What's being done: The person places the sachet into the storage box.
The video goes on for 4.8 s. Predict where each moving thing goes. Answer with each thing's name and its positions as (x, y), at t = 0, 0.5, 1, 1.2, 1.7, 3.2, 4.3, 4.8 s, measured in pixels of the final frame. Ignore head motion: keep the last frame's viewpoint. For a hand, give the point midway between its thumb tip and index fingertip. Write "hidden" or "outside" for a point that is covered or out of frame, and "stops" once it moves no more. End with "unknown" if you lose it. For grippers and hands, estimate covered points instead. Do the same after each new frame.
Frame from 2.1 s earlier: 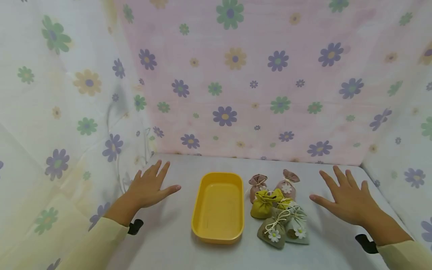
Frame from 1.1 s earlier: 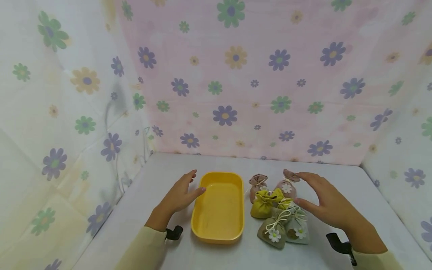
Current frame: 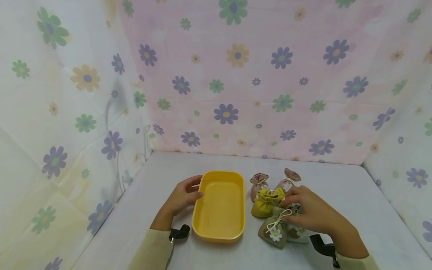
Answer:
olive-gray sachet with daisy: (273, 230) (273, 231) (273, 230) (274, 228) (274, 220) (240, 188) (223, 179) (218, 181)
right hand: (276, 214) (276, 218) (274, 218) (273, 218) (271, 209) (237, 179) (217, 171) (213, 173)

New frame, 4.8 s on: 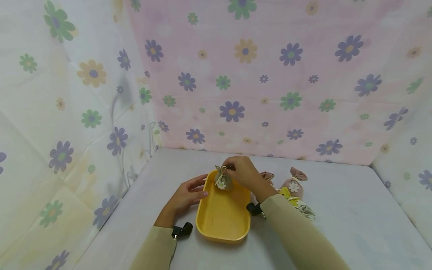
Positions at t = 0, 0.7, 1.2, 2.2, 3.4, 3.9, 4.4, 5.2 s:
pale mint sachet with daisy: (307, 213) (307, 213) (307, 213) (307, 213) (307, 213) (307, 213) (300, 227) (296, 220)
right hand: (218, 171) (216, 171) (222, 170) (251, 181) (294, 201) (294, 205) stops

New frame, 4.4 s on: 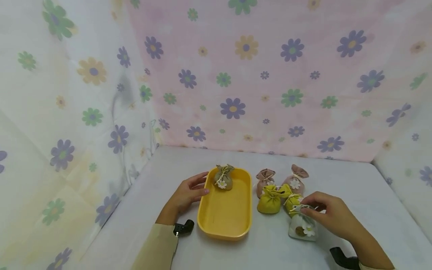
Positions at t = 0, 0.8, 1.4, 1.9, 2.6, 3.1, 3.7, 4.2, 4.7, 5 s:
pale mint sachet with daisy: (302, 225) (298, 219) (291, 210) (287, 204) (264, 192) (253, 186) (245, 180) (243, 178) stops
right hand: (296, 207) (296, 206) (290, 197) (282, 190) (260, 177) (249, 171) (240, 166) stops

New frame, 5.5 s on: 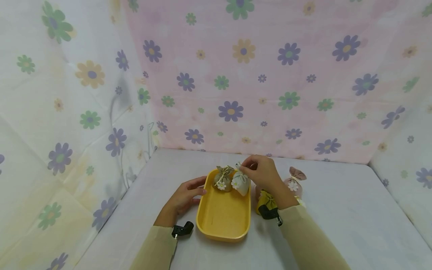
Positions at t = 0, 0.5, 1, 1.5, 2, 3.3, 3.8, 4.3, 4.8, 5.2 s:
right hand: (236, 168) (235, 170) (236, 171) (240, 170) (253, 174) (269, 187) (269, 192) stops

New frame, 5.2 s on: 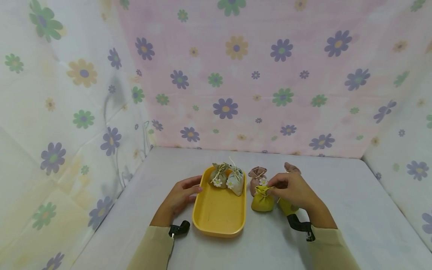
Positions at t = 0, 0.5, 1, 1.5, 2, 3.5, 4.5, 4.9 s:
yellow drawstring sachet: (263, 200) (261, 198) (261, 192) (258, 189) (246, 187) (219, 187) (217, 191) (217, 191)
right hand: (262, 190) (262, 187) (262, 181) (255, 178) (243, 176) (214, 176) (210, 181) (212, 180)

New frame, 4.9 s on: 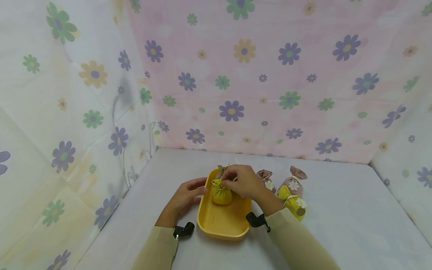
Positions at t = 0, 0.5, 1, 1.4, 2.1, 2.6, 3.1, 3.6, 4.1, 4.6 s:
right hand: (217, 181) (223, 180) (233, 180) (245, 181) (266, 188) (280, 190) (285, 193) stops

